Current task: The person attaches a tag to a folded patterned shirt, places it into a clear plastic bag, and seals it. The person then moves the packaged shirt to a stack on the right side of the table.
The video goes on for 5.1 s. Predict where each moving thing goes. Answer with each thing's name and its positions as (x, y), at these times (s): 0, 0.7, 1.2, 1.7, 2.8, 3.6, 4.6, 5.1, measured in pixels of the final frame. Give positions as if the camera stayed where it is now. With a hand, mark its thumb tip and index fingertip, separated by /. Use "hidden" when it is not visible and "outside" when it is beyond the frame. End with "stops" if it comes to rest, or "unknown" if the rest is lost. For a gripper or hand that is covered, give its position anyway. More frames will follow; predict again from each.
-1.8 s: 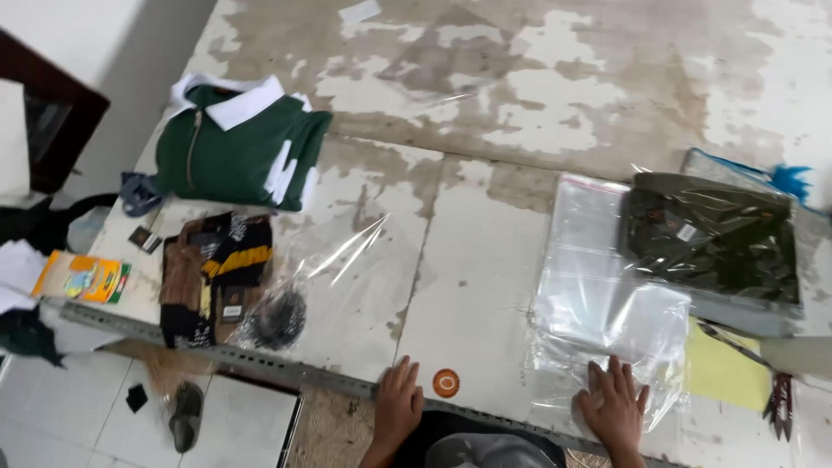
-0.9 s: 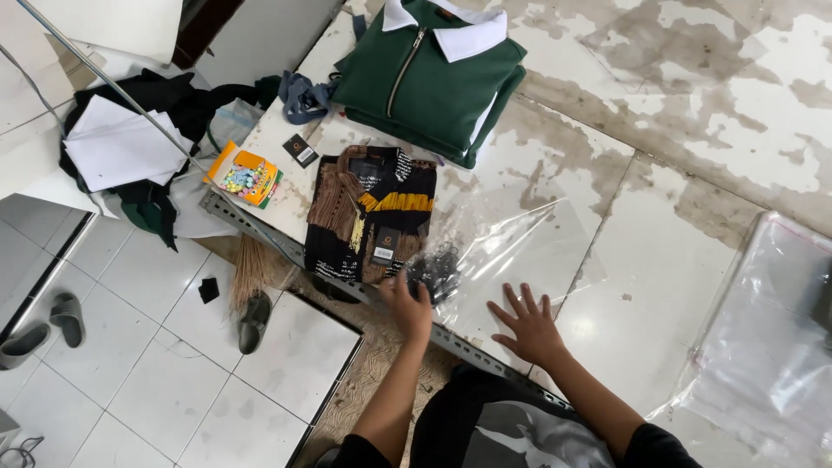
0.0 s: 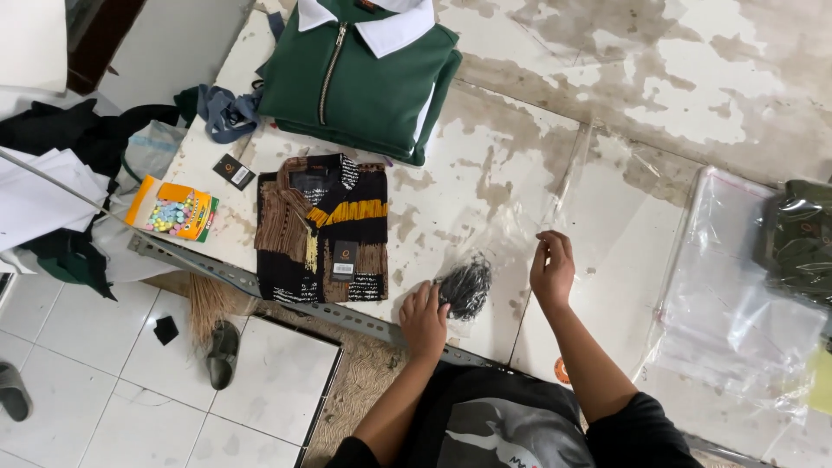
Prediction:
folded black, brown and yellow patterned shirt: (322, 230) (322, 230) (322, 230) (322, 230) (322, 230) (323, 225) (377, 250) (444, 267)
clear bag of black tag strings: (471, 281) (474, 289) (474, 295) (472, 302) (469, 307) (532, 184) stops
left hand: (447, 303)/(436, 286) (445, 305)/(439, 288) (445, 304)/(441, 288) (445, 302)/(447, 285) (447, 313)/(450, 295) (373, 256)/(343, 232) (347, 301)/(311, 313) (415, 320)/(410, 320)
right hand: (545, 246)/(538, 237) (527, 276)/(525, 281) (532, 291)/(532, 297) (547, 308)/(549, 305) (563, 316)/(561, 314) (591, 327)/(595, 326) (457, 288)/(460, 287) (524, 304)/(527, 302)

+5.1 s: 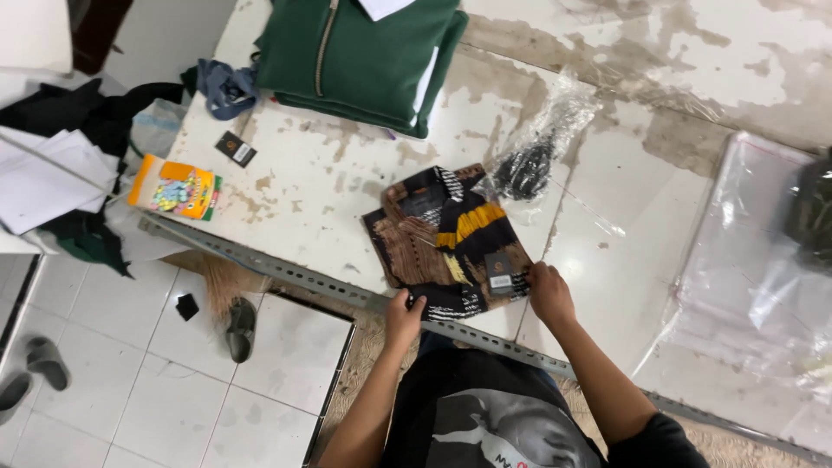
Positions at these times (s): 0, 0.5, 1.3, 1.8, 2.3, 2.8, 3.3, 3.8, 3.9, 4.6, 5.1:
folded black, brown and yellow patterned shirt: (449, 242) (526, 269) stops
black hang tag with barcode: (498, 272) (498, 272) (559, 341) (570, 373) (562, 363) (569, 357) (570, 355) (572, 349) (576, 350) (582, 356) (576, 357)
thin tag string fastener: hidden hidden (617, 349) (626, 343) (602, 340) (606, 340) (605, 341) hidden hidden hidden hidden
left hand: (420, 296)/(414, 295) (470, 314)/(461, 293) (573, 338)/(575, 329) (609, 360)/(611, 357) (599, 338)/(608, 336) (594, 352)/(599, 334) (603, 349)/(603, 338) (595, 354)/(600, 342) (600, 356)/(602, 348) (598, 358)/(615, 343) (598, 361)/(602, 342)
right hand: (531, 279)/(534, 277) (647, 360)/(645, 366) (626, 350)/(615, 347) (646, 340)/(640, 335) (607, 345)/(606, 338) (603, 345)/(616, 327) (602, 340)/(606, 334) (610, 347)/(608, 342) (612, 345)/(613, 345) (616, 354)/(615, 355) (605, 356)/(608, 361)

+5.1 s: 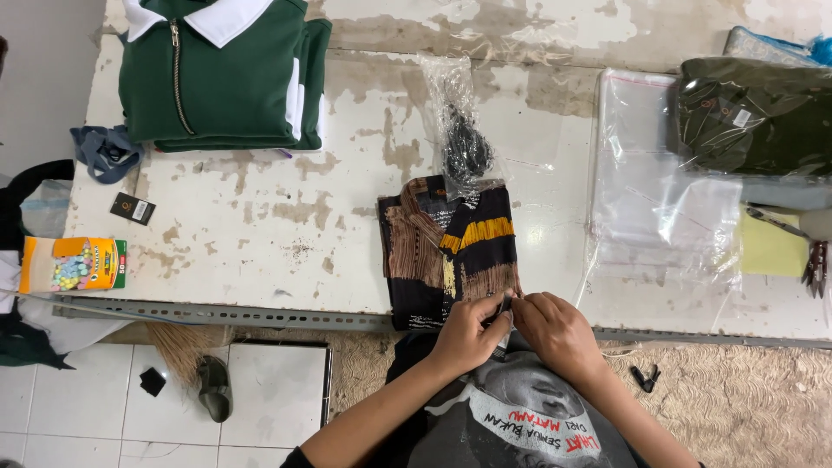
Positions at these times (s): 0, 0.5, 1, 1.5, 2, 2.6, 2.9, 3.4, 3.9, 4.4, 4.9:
black hang tag with barcode: (502, 319) (506, 324) (505, 335) (503, 330) (506, 331) (507, 332) (503, 332) (499, 328) (486, 322) (451, 284) (490, 301)
thin tag string fastener: hidden hidden (513, 299) (514, 296) (517, 300) (520, 304) (520, 306) (508, 296) (534, 309) (496, 292) (478, 281)
left hand: (507, 316)/(510, 297) (502, 313)/(517, 298) (515, 313)/(514, 300) (513, 296)/(519, 294) (519, 316)/(517, 304) (520, 323)/(518, 300) (507, 307)/(516, 299) (502, 294)/(509, 302) (474, 287)/(490, 289) (449, 287)/(441, 295) (433, 284)/(432, 281)
right hand: (515, 309)/(521, 314) (523, 301)/(519, 297) (515, 302)/(515, 300) (520, 302)/(517, 297) (534, 301)/(527, 307) (536, 304)/(530, 309) (535, 304)/(523, 309) (524, 306)/(506, 302) (555, 312)/(547, 311) (522, 311)/(525, 312) (518, 279)/(516, 284)

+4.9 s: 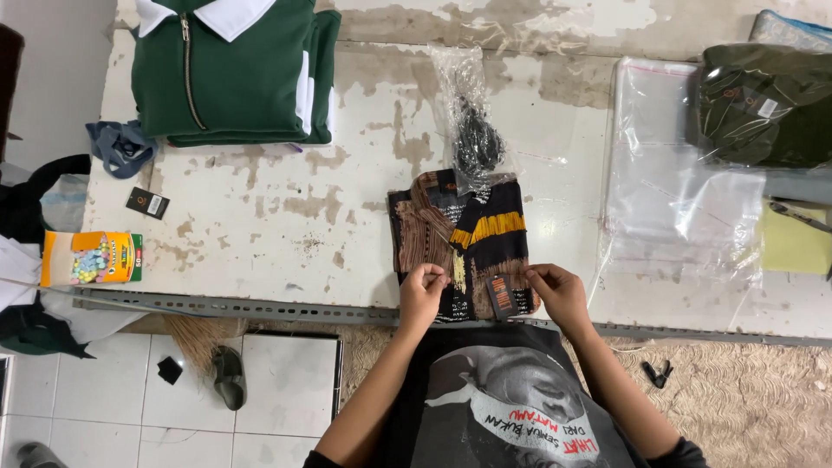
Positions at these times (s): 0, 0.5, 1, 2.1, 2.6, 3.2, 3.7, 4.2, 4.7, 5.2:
black hang tag with barcode: (501, 295) (504, 296) (526, 300) (508, 323) (456, 322) (443, 316) (439, 317) (440, 330) (442, 335) (434, 297)
thin tag string fastener: (487, 274) (511, 277) (529, 286) (539, 286) (481, 298) (463, 290) (460, 292) (456, 308) (452, 316) (454, 284)
left hand: (442, 277)/(441, 274) (501, 294)/(490, 279) (524, 295)/(522, 285) (529, 304)/(528, 307) (482, 299)/(483, 309) (438, 273)/(478, 292) (435, 278)/(474, 299) (447, 299)/(461, 304) (450, 326)/(453, 318) (423, 279)/(426, 283)
right hand: (529, 273)/(527, 278) (528, 293)/(531, 299) (538, 289)/(571, 298) (557, 258)/(570, 272) (481, 303)/(480, 292) (460, 307)/(463, 300) (457, 308)/(460, 309) (456, 319)/(453, 318) (454, 321)/(456, 320) (479, 292)/(475, 277)

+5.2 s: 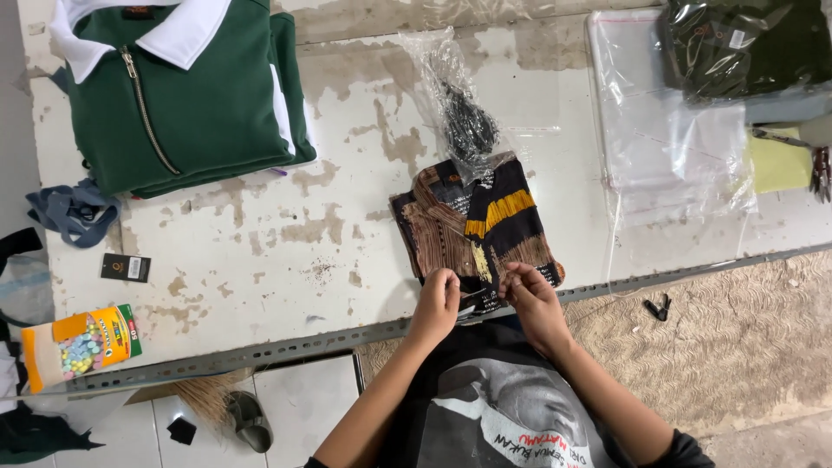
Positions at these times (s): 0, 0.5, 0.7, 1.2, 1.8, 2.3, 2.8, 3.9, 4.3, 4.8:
black hang tag with barcode: (468, 298) (460, 259) (456, 244) (449, 208) (446, 202) (447, 205) (454, 211) stops
thin tag string fastener: (486, 279) (462, 220) (454, 201) (446, 186) (446, 182) (449, 178) (452, 183) (448, 191) (445, 191) (451, 187)
left hand: (453, 281)/(456, 285) (457, 218)/(458, 224) (447, 194)/(450, 200) (427, 180)/(433, 185) (428, 189)/(431, 183) (434, 179)/(438, 178) (440, 186)/(441, 188) stops
right hand: (513, 282)/(506, 269) (460, 226)/(460, 218) (458, 206)/(459, 204) (461, 185)/(466, 180) (461, 181)/(462, 179) (464, 182)/(463, 176) (464, 185)/(461, 182) (451, 190)/(455, 184) (448, 190)/(452, 186) (458, 188)/(461, 187)

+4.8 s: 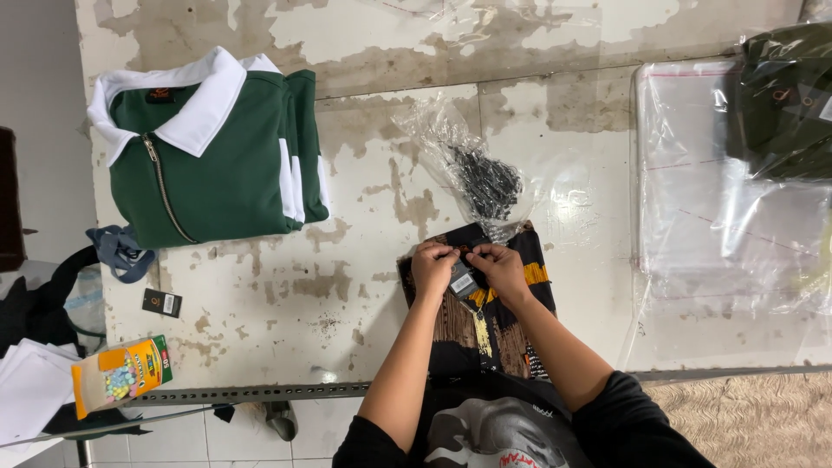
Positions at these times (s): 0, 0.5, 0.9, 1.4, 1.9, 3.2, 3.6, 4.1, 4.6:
thin tag string fastener: (463, 254) (471, 259) (480, 263) (463, 253) (462, 252) (462, 256) stops
left hand: (456, 249)/(452, 247) (448, 256)/(450, 253) (468, 269)/(469, 271) (456, 253)/(459, 249) (460, 248)/(459, 245) (461, 253)/(459, 250) (463, 253)/(460, 251) (452, 258)/(458, 258) (452, 262)/(457, 259)
right hand: (469, 256)/(473, 253) (488, 258)/(492, 256) (490, 261)/(488, 256) (475, 255)/(468, 251) (467, 257)/(471, 241) (468, 259)/(472, 254) (470, 260)/(474, 254) (472, 261)/(476, 254) (474, 266)/(475, 256)

